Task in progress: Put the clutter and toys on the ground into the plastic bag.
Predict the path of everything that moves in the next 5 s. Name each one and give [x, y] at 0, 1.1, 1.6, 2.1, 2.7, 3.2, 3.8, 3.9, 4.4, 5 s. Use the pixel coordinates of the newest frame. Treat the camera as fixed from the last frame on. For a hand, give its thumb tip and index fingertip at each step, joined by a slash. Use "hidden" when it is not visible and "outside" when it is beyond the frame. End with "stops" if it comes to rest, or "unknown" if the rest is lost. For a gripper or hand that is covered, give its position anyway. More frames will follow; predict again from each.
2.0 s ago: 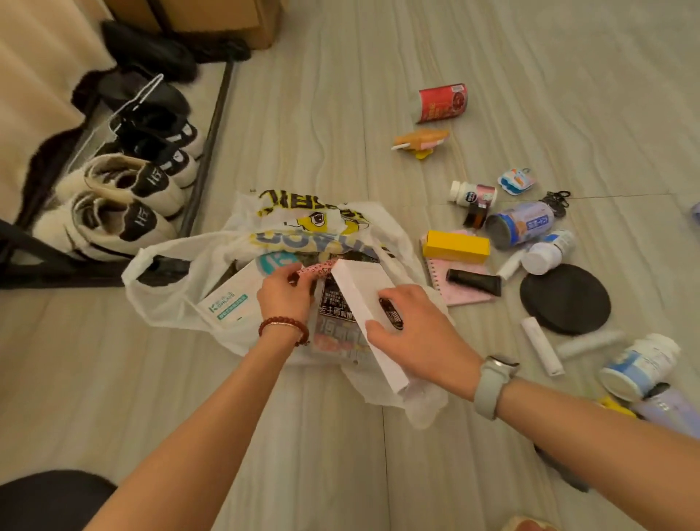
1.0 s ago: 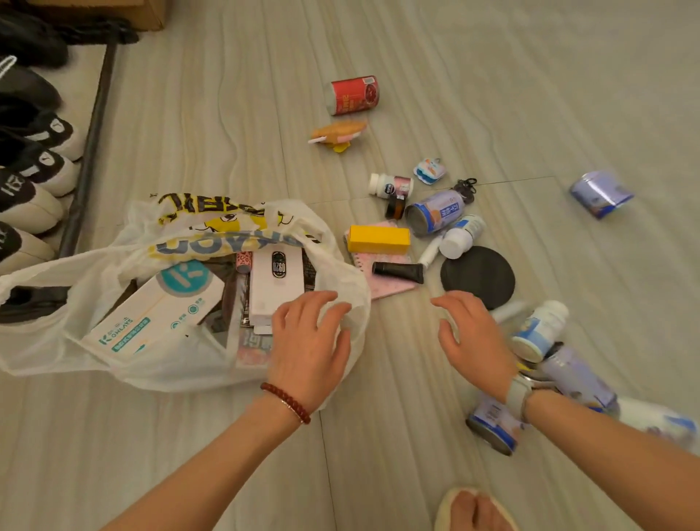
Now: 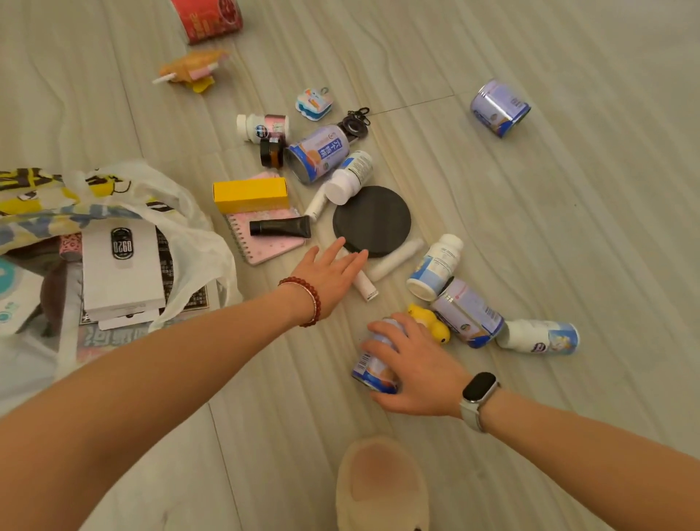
white printed plastic bag: [115, 268] [115, 268] [115, 268] [115, 268] [82, 277] [88, 295] stops
lavender and blue can: [380, 359] [90, 312] [121, 235] [149, 231] stops
white cylindrical stick: [361, 279] [37, 278] [97, 263] stops
translucent white wrapped tube: [395, 259] [395, 259] [395, 259] [395, 259] [395, 259] [395, 259] [395, 259] [403, 252] [392, 261] [54, 299]
large white bottle with blue label: [435, 267] [435, 267] [435, 267] [435, 267] [435, 267] [435, 267] [433, 269] [432, 270] [430, 221] [222, 201]
left hand: [332, 279]/[363, 245] [28, 300]/[6, 284] [54, 268]/[34, 268] [220, 339]/[176, 283] [91, 300]/[99, 298] [182, 267]/[182, 242] [350, 289]/[352, 262] [368, 288]/[371, 260] [366, 282]/[364, 274] [39, 295]/[66, 300]
right hand: [371, 396]/[363, 349] [99, 342]/[100, 292] [180, 261]/[146, 252] [206, 249]/[208, 213] [190, 192]/[198, 203] [304, 223]/[299, 205] [429, 235]/[455, 238] [426, 240]/[446, 244] [437, 194]/[447, 184] [203, 165]/[202, 130]

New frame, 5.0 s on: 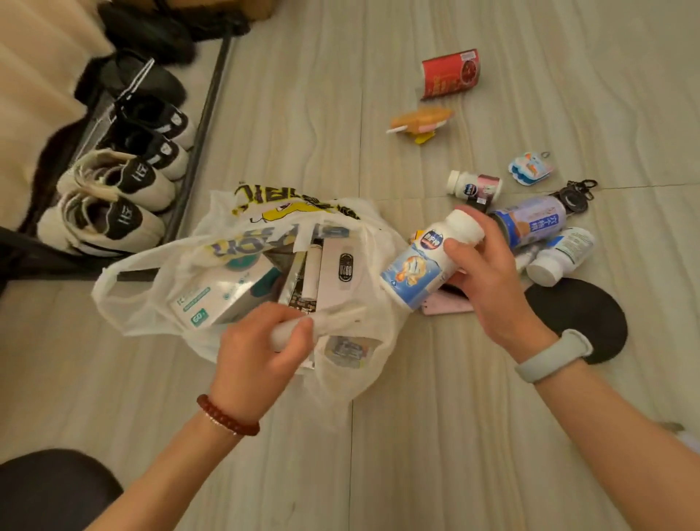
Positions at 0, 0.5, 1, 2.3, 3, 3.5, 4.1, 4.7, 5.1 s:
translucent white wrapped tube: [317, 325] [273, 270] hidden hidden hidden hidden hidden hidden hidden
large white bottle with blue label: [431, 259] [333, 290] [293, 255] [293, 255] [293, 255] hidden hidden hidden hidden
yellow toy figure: hidden hidden hidden [582, 454] [555, 402] [262, 312] [287, 295] [280, 298] [275, 300]
lavender and blue can: [698, 479] [698, 479] [698, 479] [665, 461] [642, 428] [364, 318] [344, 269] [343, 263] [343, 263]
left hand: [309, 318]/[313, 320] [266, 279]/[273, 275] [301, 326]/[300, 294] [569, 453]/[562, 421] [561, 407]/[549, 367] [280, 317]/[260, 305] [286, 317]/[274, 288] [305, 322]/[307, 291] [543, 404]/[558, 358]
right hand: [446, 238]/[453, 206] [327, 324]/[313, 283] [369, 344]/[346, 315] [638, 471]/[670, 408] [616, 427]/[661, 378] [351, 328]/[372, 249] [354, 284]/[335, 270] [406, 363]/[372, 327] outside

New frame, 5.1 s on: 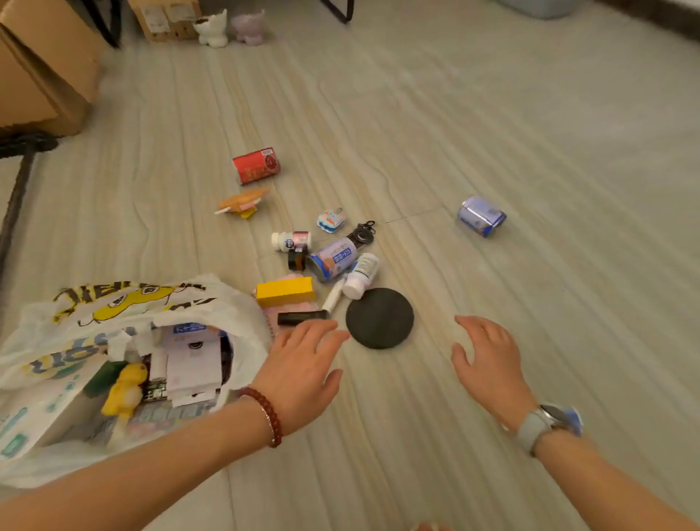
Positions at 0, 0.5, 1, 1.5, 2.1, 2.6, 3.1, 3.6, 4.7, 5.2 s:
white printed plastic bag: [131, 367] [131, 367] [131, 367] [131, 367] [131, 367] [131, 367] [131, 367] [154, 367] [145, 397] [130, 391]
black round disc: [380, 317] [380, 317] [387, 323] [363, 348] [124, 428] [136, 398] [177, 363] stops
large white bottle with blue label: [567, 419] [536, 407] [500, 395] [479, 398] [194, 365] [163, 369] [186, 339] [186, 326] stops
left hand: [337, 372]/[344, 338] [384, 348]/[360, 320] [388, 339]/[352, 317] [349, 343]/[342, 320] [117, 388]/[121, 373] [104, 395]/[90, 384] [114, 401]/[107, 381] [110, 473]/[97, 471] [130, 401]/[133, 402] [317, 305]/[318, 297]
right hand: [454, 341]/[455, 318] [497, 432]/[501, 389] [454, 391]/[462, 367] [447, 394]/[452, 366] [188, 371]/[193, 334] [181, 376]/[163, 343] [223, 358]/[197, 346] [223, 421]/[226, 431] [258, 431]/[252, 411] [386, 377]/[370, 346]

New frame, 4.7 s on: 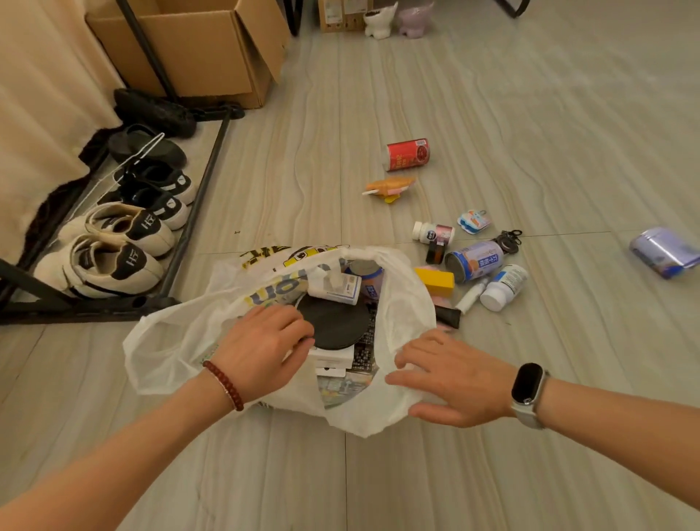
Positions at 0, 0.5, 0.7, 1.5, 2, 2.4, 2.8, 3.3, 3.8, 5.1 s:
black cosmetic tube: [447, 315] [428, 307] [420, 304] [415, 273] [285, 327] [296, 336] stops
metal nippers: [511, 375] [511, 375] [493, 387] [473, 339] [343, 330] [358, 320] stops
long yellow box: [435, 280] [435, 280] [435, 280] [435, 280] [435, 280] [435, 280] [435, 280] [425, 292] [468, 299] [239, 308]
small white bottle with blue label: [504, 287] [504, 287] [504, 287] [504, 287] [504, 287] [504, 287] [504, 287] [507, 283] [502, 307] [323, 306]
left hand: [312, 338]/[307, 340] [477, 302]/[472, 294] [454, 317]/[459, 299] [424, 282]/[417, 246] [274, 349]/[273, 319] [317, 286]/[312, 274] [464, 291]/[451, 282] [453, 314]/[440, 284] [480, 304]/[464, 268] [299, 286]/[298, 280]
right hand: [409, 403]/[399, 383] [518, 398]/[502, 360] [518, 378]/[505, 359] [489, 354]/[491, 334] [363, 321]/[342, 290] [375, 287]/[360, 270] [504, 308]/[506, 295] [485, 306]/[491, 286] [507, 311]/[520, 312] [337, 305]/[341, 297]

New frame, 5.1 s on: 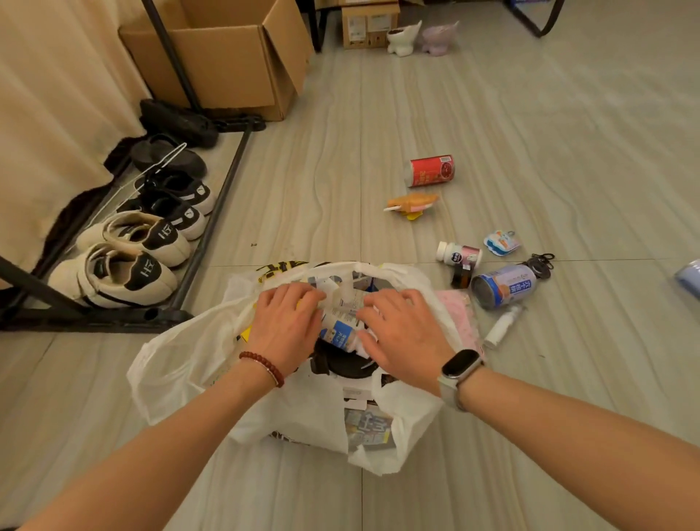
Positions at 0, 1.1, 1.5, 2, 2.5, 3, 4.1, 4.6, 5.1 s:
long yellow box: [254, 328] [262, 311] stops
small white bottle with blue label: [343, 332] [361, 317] stops
pink spiral notebook: [460, 317] [457, 345] [486, 343] [364, 298] [310, 336] [328, 371] [314, 312] stops
slim white spray bottle: [503, 325] [526, 336] [561, 344] [479, 255] [375, 298] hidden hidden hidden hidden
left hand: [319, 309]/[317, 301] [465, 352]/[440, 290] [491, 310]/[478, 301] [343, 237]/[349, 231] [281, 285]/[279, 276] [317, 339]/[309, 307] [305, 359]/[311, 333] [406, 245]/[399, 228] [471, 274]/[475, 250]
right hand: [360, 332]/[363, 322] [535, 381]/[522, 367] [578, 362]/[575, 338] [480, 265]/[478, 240] [390, 300]/[382, 282] [412, 356]/[399, 316] [402, 344]/[377, 302] [478, 272]/[473, 258] [485, 287]/[503, 256]

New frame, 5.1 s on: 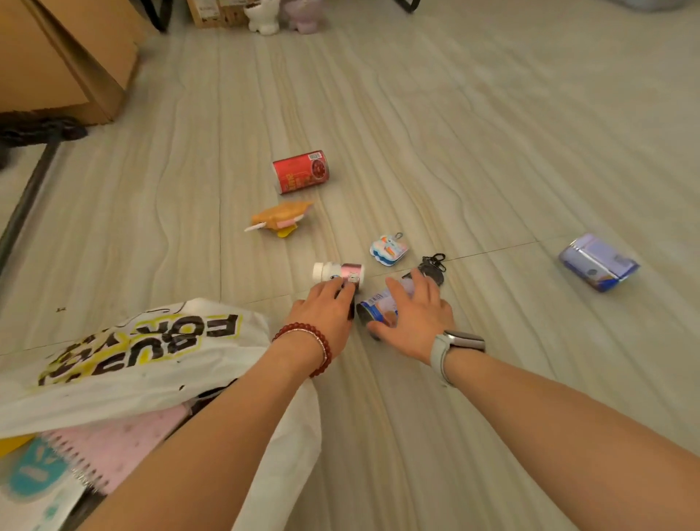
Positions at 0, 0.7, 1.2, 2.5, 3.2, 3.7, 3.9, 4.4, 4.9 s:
white printed plastic bag: [159, 405] [159, 405] [159, 405] [172, 422] [150, 418] stops
small amber jar with black lid: [351, 307] [333, 330] [77, 483] [135, 487] hidden hidden hidden [234, 449] [234, 449]
lavender and blue can: [385, 304] [384, 370] [302, 368] [278, 444] stops
white bottle with pink label: [339, 274] [339, 274] [339, 274] [339, 274] [339, 274] [339, 274] [350, 288] [329, 275] [137, 480]
black keychain: [430, 269] [430, 269] [430, 269] [430, 269] [430, 269] [430, 269] [416, 287] [402, 328] [255, 436]
left hand: [348, 307]/[351, 273] [344, 344]/[334, 303] [88, 520]/[63, 443] outside/[111, 492] [283, 347]/[285, 314] [349, 309]/[342, 256] [352, 310]/[348, 268] [344, 297]/[320, 253] [146, 521]/[124, 439]
right hand: [369, 319]/[387, 272] [373, 402]/[376, 349] [270, 398]/[305, 325] [292, 412]/[293, 376] [390, 342]/[392, 307] [402, 296]/[416, 258] [405, 307]/[413, 287] [409, 318]/[404, 300] [265, 383]/[244, 378]

